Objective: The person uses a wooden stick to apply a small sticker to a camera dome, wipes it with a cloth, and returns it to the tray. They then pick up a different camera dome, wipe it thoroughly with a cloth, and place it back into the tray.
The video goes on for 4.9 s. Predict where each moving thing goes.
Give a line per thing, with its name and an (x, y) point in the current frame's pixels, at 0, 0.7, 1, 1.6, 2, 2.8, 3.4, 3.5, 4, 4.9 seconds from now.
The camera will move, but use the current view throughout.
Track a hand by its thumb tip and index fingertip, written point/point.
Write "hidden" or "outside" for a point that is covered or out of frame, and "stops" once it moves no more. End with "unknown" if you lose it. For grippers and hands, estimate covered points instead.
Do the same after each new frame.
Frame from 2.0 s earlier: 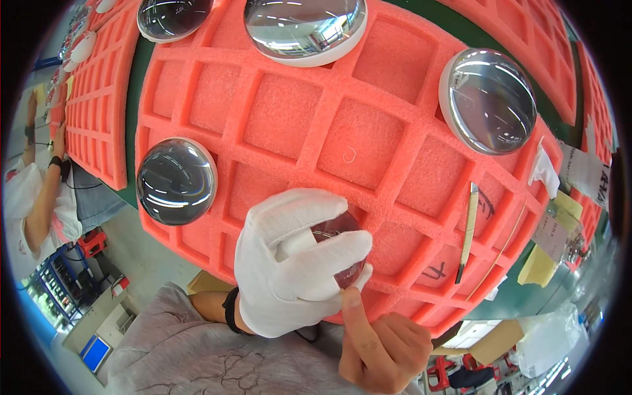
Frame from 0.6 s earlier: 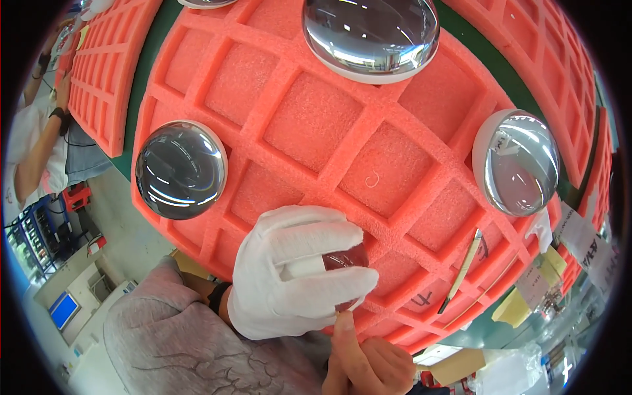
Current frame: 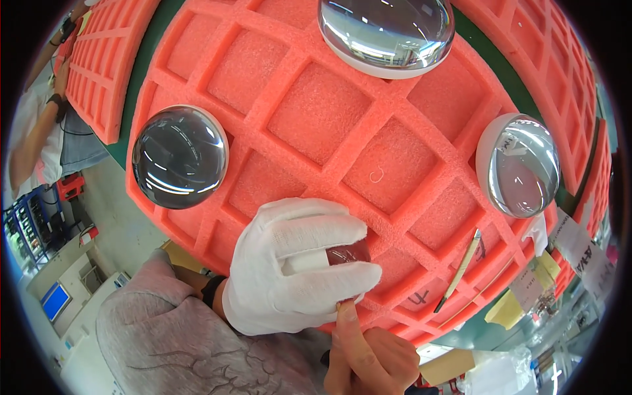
clear and white camera dome: (329, 265) (334, 264) (334, 266) (332, 264) (331, 265) (328, 268) (326, 272) (326, 269) (331, 279) (337, 249)
thin wooden stick: (339, 310) (343, 311) hidden hidden hidden hidden (335, 334) (348, 333) (399, 327) (380, 306)
left hand: (348, 288)/(374, 271) (352, 291)/(379, 270) (352, 292)/(378, 269) (356, 294)/(381, 268) (355, 289)/(379, 271) (352, 283)/(375, 270) (351, 276)/(365, 225) (350, 278)/(365, 225) (361, 287)/(376, 261) (351, 258)/(368, 228)
right hand: (335, 328)/(346, 302) (342, 329)/(347, 301) (343, 329)/(355, 296) (342, 329)/(352, 301) (343, 334)/(345, 305) (339, 324)/(342, 294) (341, 328)/(353, 296) (348, 317)/(367, 279) (372, 321)/(389, 291) (388, 305)/(399, 290)

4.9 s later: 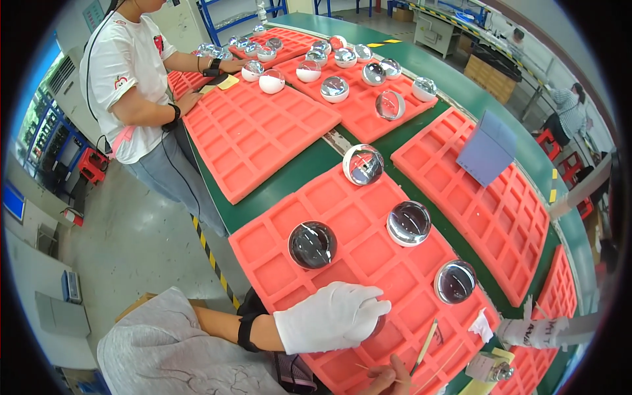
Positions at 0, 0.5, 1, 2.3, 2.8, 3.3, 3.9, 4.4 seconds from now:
thin wooden stick: (369, 369) (362, 370) (363, 375) (365, 357) (365, 357) (370, 358) (354, 361) (343, 365)
left hand: (365, 324)/(380, 304) (359, 342)/(385, 312) (361, 346)/(390, 317) (360, 340)/(388, 318) (358, 341)/(390, 319) (358, 342)/(390, 321) (358, 340)/(380, 315) (353, 343)/(380, 314)
right hand: (376, 368)/(384, 359) (359, 370)/(369, 354) (343, 393)/(356, 376) (353, 363)/(364, 354) (353, 361)/(363, 352) (356, 363)/(367, 352) (351, 364)/(364, 346) (340, 374)/(355, 348)

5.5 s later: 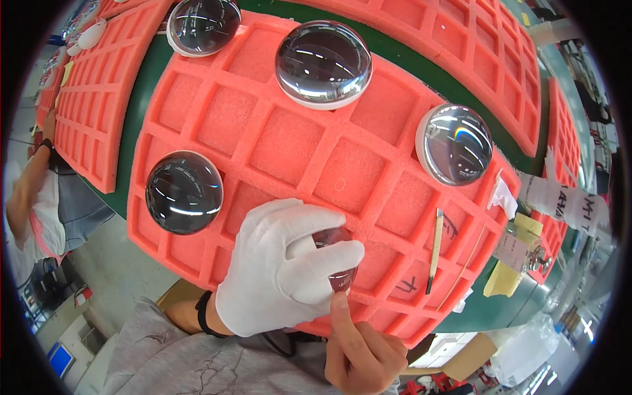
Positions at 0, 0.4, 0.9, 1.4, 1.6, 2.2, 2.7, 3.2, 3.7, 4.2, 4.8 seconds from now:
left hand: (335, 282)/(356, 251) (340, 284)/(348, 242) (340, 271)/(359, 238) (341, 272)/(359, 243) (340, 273)/(361, 244) (342, 272)/(363, 245) (343, 273)/(363, 250) (344, 269)/(369, 252) (340, 268)/(362, 252) (337, 270)/(357, 246) (337, 269)/(357, 246)
right hand: (338, 325)/(335, 294) (343, 326)/(339, 298) (346, 321)/(340, 291) (339, 317)/(337, 283) (340, 316)/(341, 278) (343, 326)/(344, 297) (335, 324)/(341, 283) (336, 319)/(341, 277) (332, 324)/(328, 276) (341, 325)/(343, 288) (346, 327)/(343, 294)

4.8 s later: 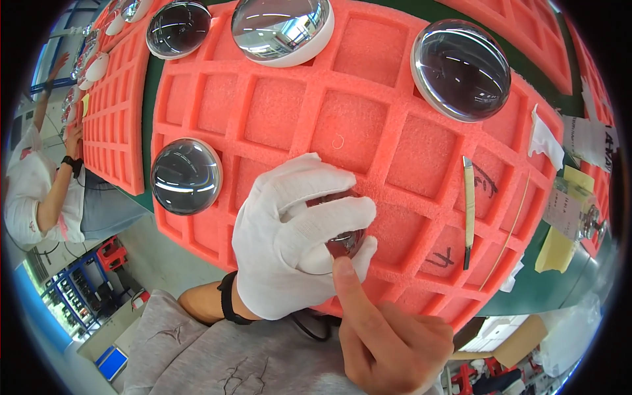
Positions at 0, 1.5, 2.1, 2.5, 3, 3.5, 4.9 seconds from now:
left hand: (354, 241)/(363, 210) (356, 242)/(368, 211) (359, 240)/(369, 211) (355, 240)/(369, 210) (354, 240)/(366, 210) (365, 242)/(341, 163) (361, 254)/(337, 176)
right hand: (355, 308)/(333, 266) (354, 310)/(335, 266) (348, 295)/(336, 241) (358, 302)/(340, 254) (345, 296)/(349, 240) (351, 301)/(345, 254) (396, 277)/(400, 236)

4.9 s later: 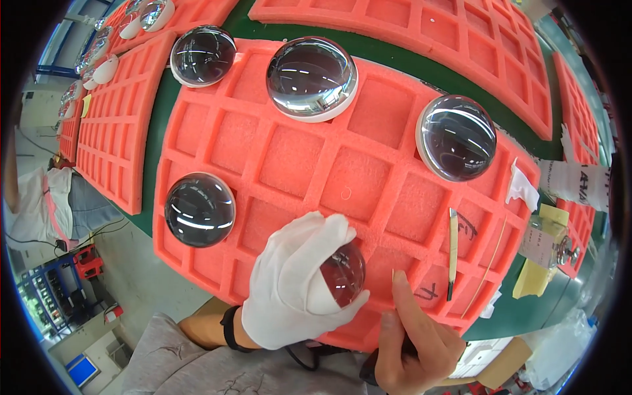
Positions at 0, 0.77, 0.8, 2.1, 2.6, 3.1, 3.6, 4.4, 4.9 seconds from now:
clear and white camera dome: (327, 275) (322, 262) (321, 262) (299, 254) (308, 266) (330, 258) (329, 275) (325, 274) (323, 276)
thin wooden stick: (394, 296) (425, 298) (422, 299) (414, 302) (378, 305) stops
small white wiping cloth: (491, 304) (491, 304) (491, 304) (491, 304) (490, 295) (502, 302) (546, 288) (564, 242) (562, 247)
left hand: (356, 289)/(346, 225) (345, 290)/(355, 240) (343, 287)/(353, 240) (227, 314)/(196, 258) (311, 287)/(321, 249) (339, 299)/(339, 236) (332, 309)/(353, 282) (332, 302)/(349, 260) (332, 296)/(344, 253)
right hand: (390, 307)/(396, 274) (422, 313)/(439, 271) (420, 315)/(435, 274) (399, 320)/(414, 286) (484, 311)/(494, 296) (505, 318)/(507, 312) (556, 303)/(557, 276) (565, 270)/(573, 250) (571, 275)/(580, 249)

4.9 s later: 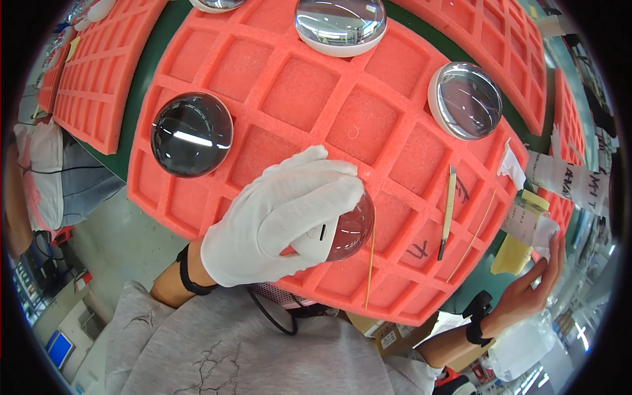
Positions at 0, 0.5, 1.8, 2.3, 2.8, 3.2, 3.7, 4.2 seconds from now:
small white wiping cloth: (545, 234) (555, 259) (555, 233) (541, 262) (322, 269) (325, 212) (313, 268) (333, 244)
left hand: (328, 246)/(368, 186) (315, 251)/(354, 191) (341, 272)/(368, 180) (340, 260)/(355, 171) (353, 250)/(352, 175) (335, 240)/(346, 187) (340, 255)/(345, 182) (334, 245)/(341, 175)
right hand: (551, 262)/(561, 239) (562, 274)/(564, 260) (554, 251)/(565, 232) (543, 263)/(553, 239) (291, 295)/(345, 260) (266, 262)/(359, 199) (259, 302)/(335, 256) (281, 283)/(356, 223)

